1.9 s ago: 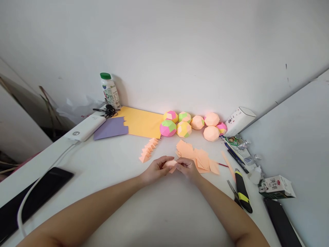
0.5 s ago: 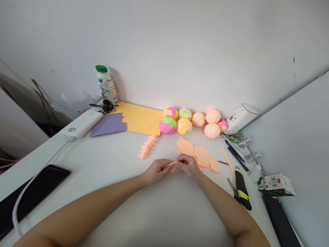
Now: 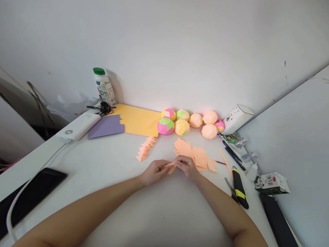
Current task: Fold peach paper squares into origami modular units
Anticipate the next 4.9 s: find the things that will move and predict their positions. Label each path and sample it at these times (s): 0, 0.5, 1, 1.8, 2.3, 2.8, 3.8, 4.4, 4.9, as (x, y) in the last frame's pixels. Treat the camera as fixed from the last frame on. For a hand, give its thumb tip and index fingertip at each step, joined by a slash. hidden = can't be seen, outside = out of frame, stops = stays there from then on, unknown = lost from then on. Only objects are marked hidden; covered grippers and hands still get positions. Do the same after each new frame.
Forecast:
left hand: (173, 165)/(165, 175) (172, 166)/(173, 162) (172, 162)/(173, 161) (170, 160)/(168, 163) (169, 159)/(167, 163) (165, 157)/(163, 161) (166, 158)/(165, 161) (169, 164)/(166, 165) (167, 158)/(164, 162)
right hand: (175, 161)/(175, 166) (176, 160)/(176, 163) (174, 163)/(170, 160) (174, 163)/(170, 162) (174, 163)/(171, 164) (173, 162)/(171, 163) (173, 163)/(172, 164) (175, 165)/(175, 166) (175, 161)/(177, 162)

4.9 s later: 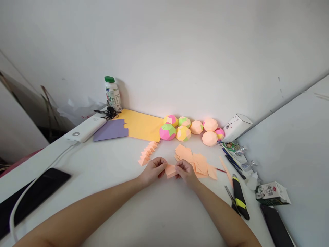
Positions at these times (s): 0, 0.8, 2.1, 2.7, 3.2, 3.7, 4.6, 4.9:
left hand: (168, 163)/(165, 167) (168, 161)/(167, 161) (169, 164)/(163, 164) (169, 166)/(168, 161) (171, 170)/(172, 164) (171, 170)/(174, 161) (172, 170)/(175, 172) (172, 170)/(173, 175)
right hand: (176, 167)/(177, 168) (176, 166)/(176, 167) (171, 172)/(174, 173) (174, 169)/(177, 173) (174, 169)/(175, 174) (174, 169)/(175, 176) (174, 168)/(177, 168) (175, 168)/(175, 167)

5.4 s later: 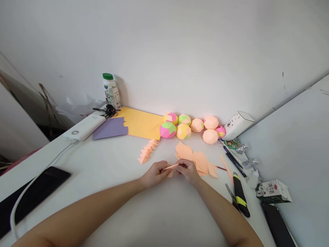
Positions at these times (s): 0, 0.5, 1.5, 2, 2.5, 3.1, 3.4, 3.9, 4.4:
left hand: (171, 169)/(170, 176) (171, 170)/(171, 176) (173, 168)/(172, 173) (172, 166)/(173, 169) (171, 166)/(171, 171) (171, 166)/(172, 172) (169, 163)/(166, 174) (169, 167)/(168, 171) (169, 168)/(167, 171)

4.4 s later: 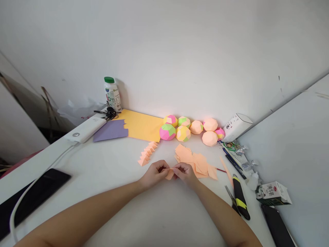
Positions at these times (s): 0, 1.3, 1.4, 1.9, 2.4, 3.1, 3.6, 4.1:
left hand: (168, 170)/(167, 173) (168, 167)/(164, 171) (168, 166)/(165, 171) (168, 164)/(168, 168) (170, 165)/(168, 168) (172, 172)/(172, 166) (172, 168)/(169, 170) (169, 166)/(167, 171)
right hand: (174, 170)/(173, 171) (179, 165)/(181, 168) (180, 164)/(181, 166) (178, 164)/(178, 167) (175, 167)/(176, 167) (174, 170)/(176, 173) (175, 168)/(178, 173) (176, 167)/(179, 170)

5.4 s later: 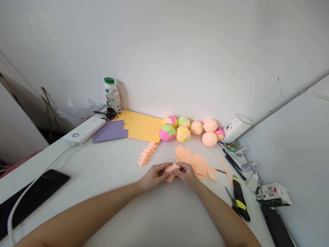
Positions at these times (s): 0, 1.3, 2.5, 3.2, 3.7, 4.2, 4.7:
left hand: (171, 173)/(176, 169) (170, 170)/(172, 165) (171, 172)/(175, 165) (171, 170)/(176, 173) (170, 173)/(174, 175) (168, 174)/(168, 180) (170, 174)/(169, 181)

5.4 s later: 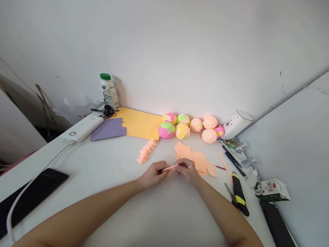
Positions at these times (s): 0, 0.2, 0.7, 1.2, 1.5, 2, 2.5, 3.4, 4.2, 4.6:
left hand: (169, 170)/(171, 176) (169, 170)/(172, 175) (169, 170)/(173, 173) (170, 169)/(173, 170) (171, 167)/(173, 169) (170, 166)/(168, 169) stops
right hand: (175, 167)/(176, 167) (176, 167)/(176, 167) (180, 161)/(178, 167) (177, 164)/(176, 166) (174, 167)/(172, 166) (174, 167)/(173, 168) (174, 167)/(172, 169) (173, 168)/(172, 170) (173, 168)/(173, 170) (175, 167)/(177, 169)

